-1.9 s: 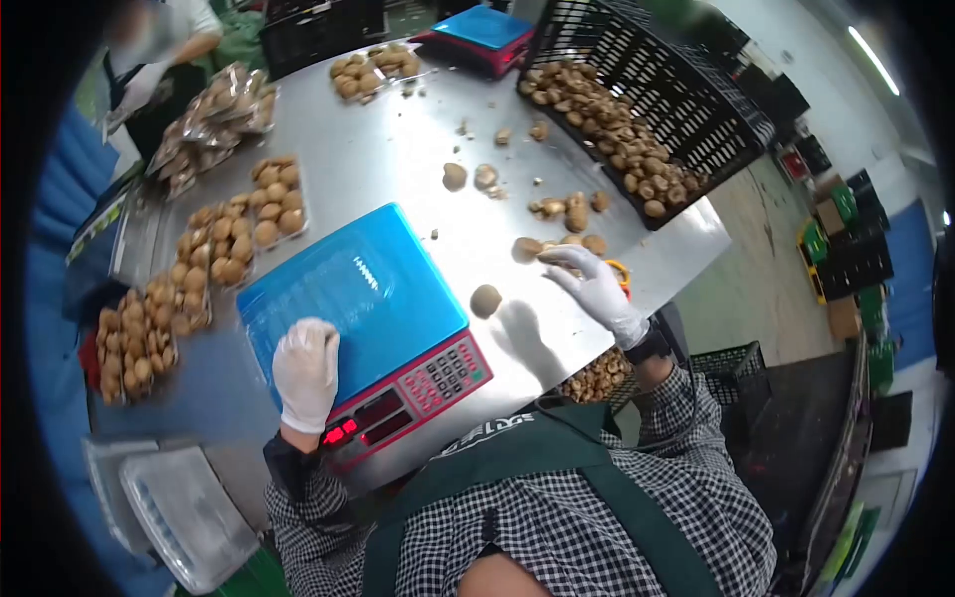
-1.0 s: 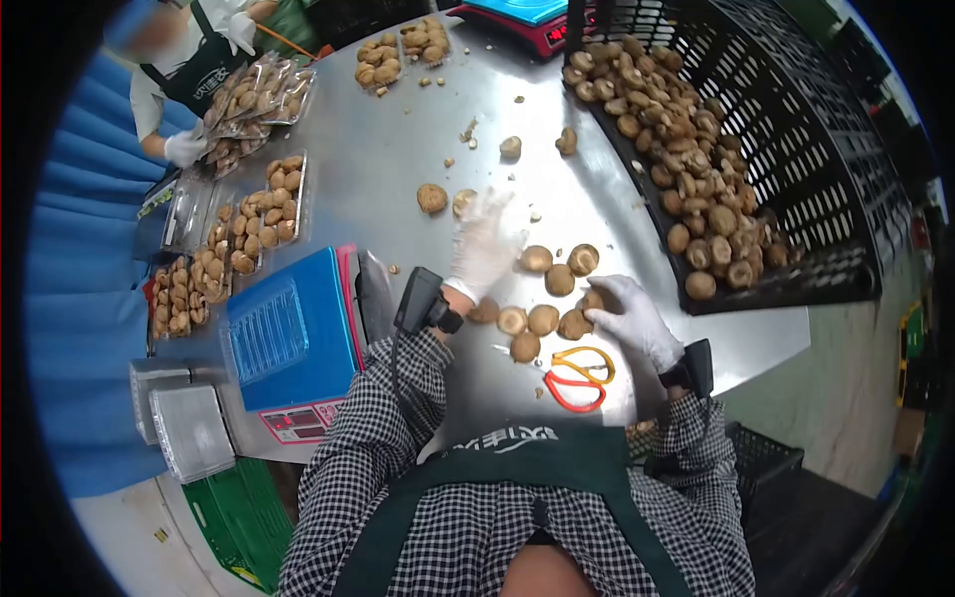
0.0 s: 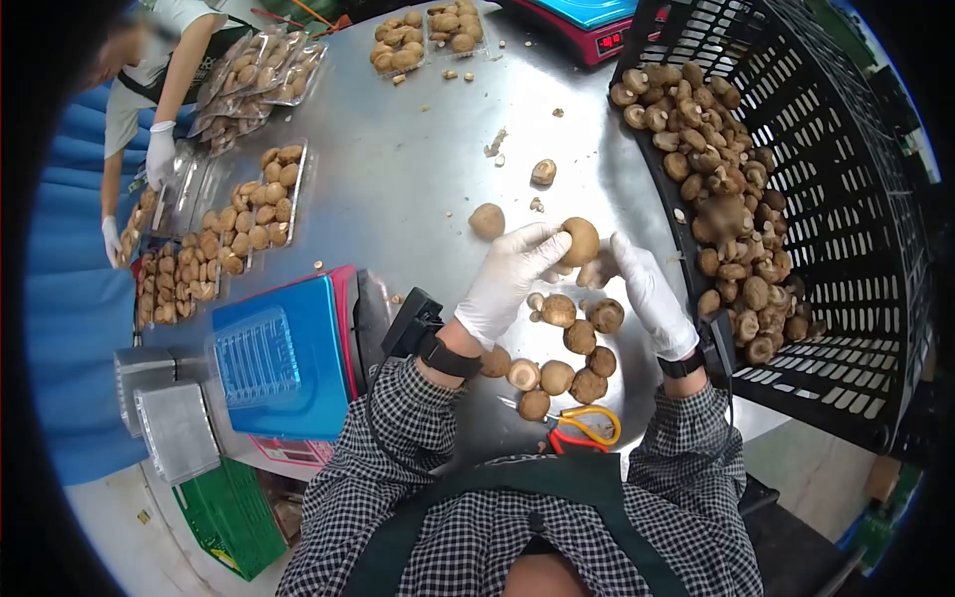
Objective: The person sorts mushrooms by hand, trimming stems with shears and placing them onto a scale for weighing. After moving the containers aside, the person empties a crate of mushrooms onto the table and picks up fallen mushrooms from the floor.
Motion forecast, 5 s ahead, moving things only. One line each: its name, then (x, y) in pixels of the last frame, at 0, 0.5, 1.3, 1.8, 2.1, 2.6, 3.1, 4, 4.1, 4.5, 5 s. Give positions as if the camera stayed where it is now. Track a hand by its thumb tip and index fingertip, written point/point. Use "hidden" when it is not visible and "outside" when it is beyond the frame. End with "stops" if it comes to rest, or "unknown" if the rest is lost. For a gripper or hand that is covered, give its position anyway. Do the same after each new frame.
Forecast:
red and yellow scissors: (573, 425) (570, 429) (662, 338) (627, 273) (651, 344) (575, 311) (656, 437) (662, 397) (654, 405) (696, 453) (670, 432)
bunch of brown mushrooms: (560, 355) (560, 355) (560, 355) (560, 355) (595, 372) (564, 359) (634, 455) hidden hidden hidden hidden
brown mushroom: (543, 173) (543, 173) (543, 173) (591, 290) hidden hidden hidden hidden hidden hidden hidden
brown mushroom: (577, 240) (511, 255) (511, 255) hidden hidden hidden hidden hidden hidden hidden hidden
left hand: (565, 236)/(576, 234) (517, 347)/(516, 328) (523, 177)/(511, 135) (601, 305)/(603, 287) (611, 381)/(614, 343) (508, 366)/(487, 325) (631, 466)/(637, 421) (572, 334)/(573, 315) (606, 383)/(614, 372) (660, 519)/(675, 495) (590, 457)/(600, 422)
right hand: (611, 239)/(585, 259) (583, 455)/(584, 430) (644, 353)/(651, 338) (615, 286)/(614, 264) (635, 351)/(632, 328) (566, 334)/(563, 313) (643, 455)/(643, 428) (660, 411)/(668, 387) (653, 427)/(662, 398) (689, 466)/(699, 442) (660, 442)/(658, 425)

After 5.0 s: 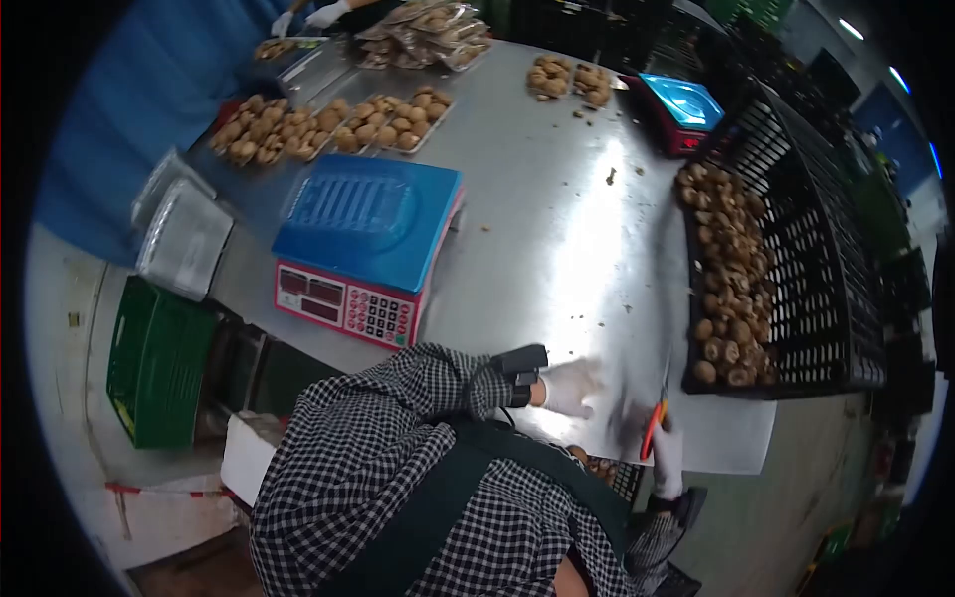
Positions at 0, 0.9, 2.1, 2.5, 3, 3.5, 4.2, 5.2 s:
red and yellow scissors: (657, 418) (511, 285) stops
large black plastic crate: (776, 254) (776, 254) (757, 202) (684, 196) (652, 275) (635, 247) (636, 206) (616, 245)
left hand: (588, 414)/(602, 389) (681, 371)/(696, 337) (663, 401)/(671, 382) (612, 389)/(616, 378) (589, 364)/(601, 368) (572, 350)/(586, 356) (550, 343)/(570, 350) (564, 343)/(584, 349)
right hand: (651, 415)/(648, 408) (896, 398)/(908, 403) (874, 246)/(887, 246) (765, 209)/(793, 160) (686, 446)/(722, 443) (614, 394)/(617, 390) (756, 380)/(743, 346) (751, 329)/(753, 312)

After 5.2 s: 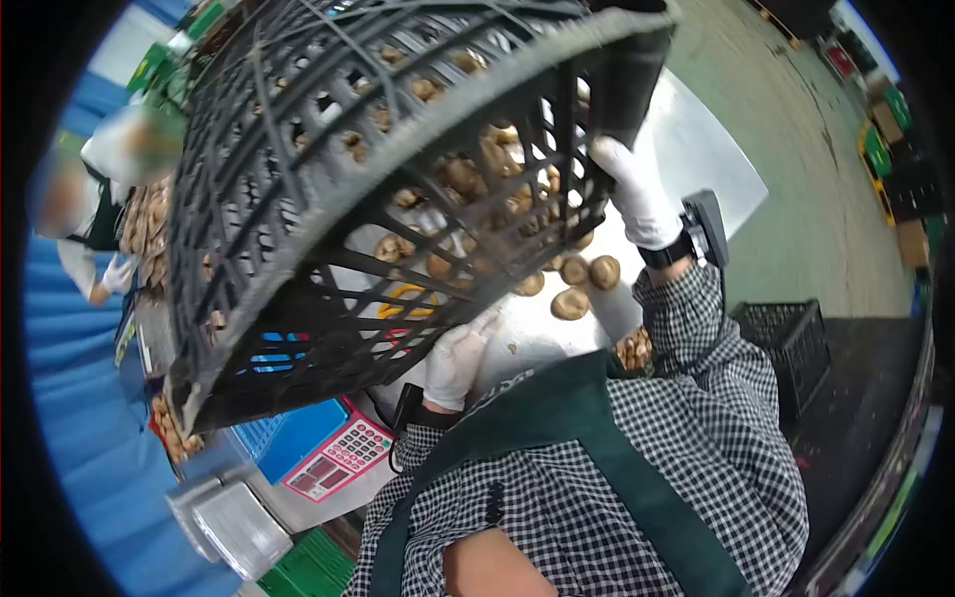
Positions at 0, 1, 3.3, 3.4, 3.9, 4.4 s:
large black plastic crate: (410, 201) (379, 139) (569, 187) (623, 186) (762, 347) (681, 468)
left hand: (466, 326)/(491, 301) (446, 310)/(454, 272) (515, 343)/(523, 322) (523, 339)/(529, 317) (588, 370)/(618, 357) (643, 421)/(657, 431)
right hand: (586, 142)/(574, 114) (630, 41)/(590, 38) unknown

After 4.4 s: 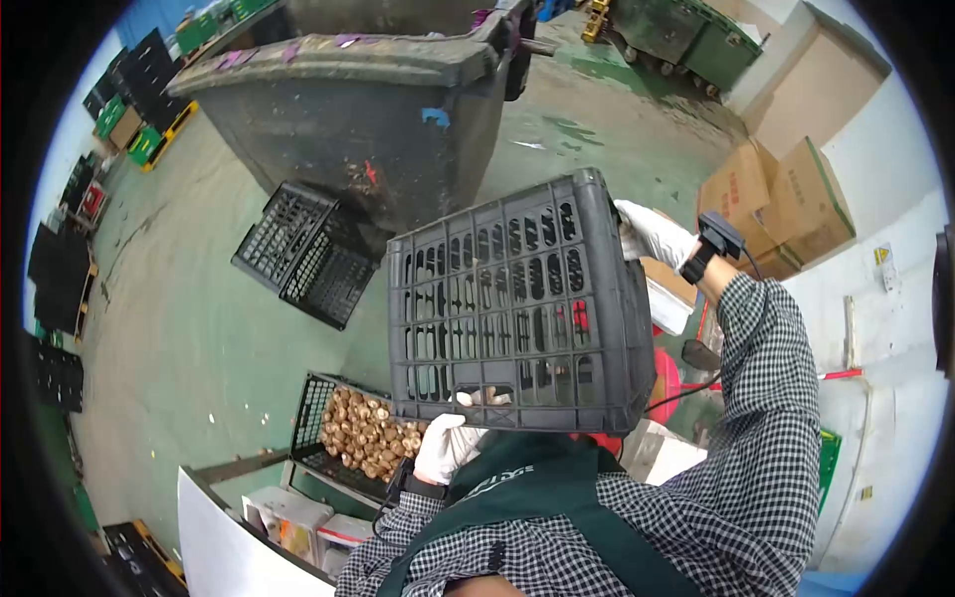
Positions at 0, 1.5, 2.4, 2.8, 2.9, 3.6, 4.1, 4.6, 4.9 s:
large black plastic crate: (515, 310) (690, 139) (649, 205) (634, 207) stops
large brown mushroom: hidden hidden (539, 191) (539, 191) (539, 191) (558, 182) (593, 69) (556, 43) (452, 83)
left hand: (458, 423)/(465, 406) (624, 35)/(635, 33) (661, 105)/(667, 116) (610, 164)/(608, 170) (565, 194)/(556, 196) (560, 193)/(556, 193) (593, 77)/(591, 85) (545, 41)/(542, 50) (422, 82)/(426, 94)
right hand: (614, 206)/(610, 230) (773, 56)/(763, 63) (735, 140)/(730, 157) (653, 168)/(647, 175) (628, 175)/(623, 180) (604, 178)/(601, 177) (592, 149)/(588, 156) (561, 109)/(558, 121) (473, 138)/(473, 156)

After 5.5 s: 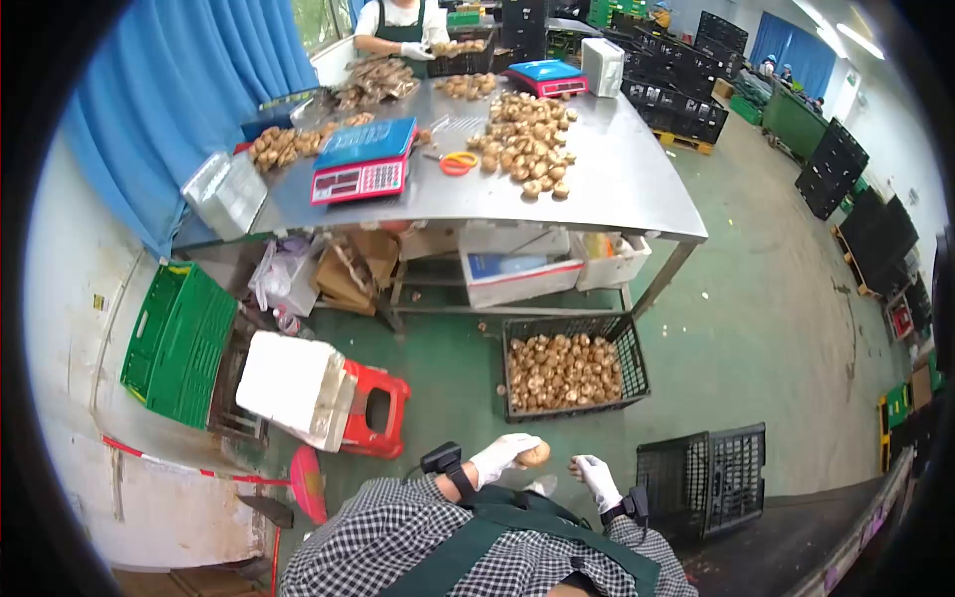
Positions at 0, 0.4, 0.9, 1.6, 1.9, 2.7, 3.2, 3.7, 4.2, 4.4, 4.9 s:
large brown mushroom: (533, 454) (550, 386) (637, 318) (743, 283) (727, 291) (701, 262) (664, 342) hidden hidden hidden hidden
brown mushroom: hidden hidden hidden hidden hidden hidden (642, 332) (624, 357) hidden hidden hidden
left hand: (536, 444)/(542, 449) (548, 372)/(554, 376) (639, 308)/(641, 314) (746, 273)/(746, 279) (729, 283)/(729, 284) (693, 251)/(693, 253) (655, 330)/(646, 340) (631, 361)/(624, 363) (620, 315)/(611, 314) (612, 319)/(601, 311) (592, 341)/(585, 342)
right hand: (576, 458)/(571, 460) (635, 391)/(629, 396) (712, 366)/(705, 372) (764, 313)/(759, 318) (760, 303)/(756, 309) (728, 243)/(727, 250) (684, 272)/(681, 269) (665, 287)/(658, 282) (650, 306)/(640, 304) stops

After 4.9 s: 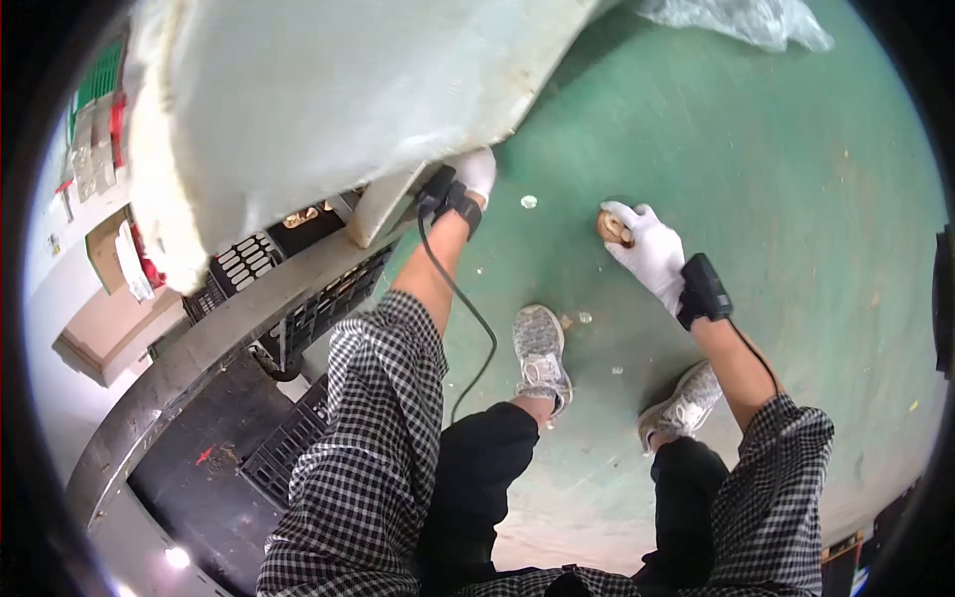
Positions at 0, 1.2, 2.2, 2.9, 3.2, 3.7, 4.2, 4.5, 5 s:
brown mushroom: hidden (474, 307) outside hidden hidden hidden hidden hidden hidden
left hand: (489, 147)/(478, 135) (477, 337)/(456, 286) outside unknown
right hand: (613, 243)/(606, 206) (454, 173)/(441, 161) unknown

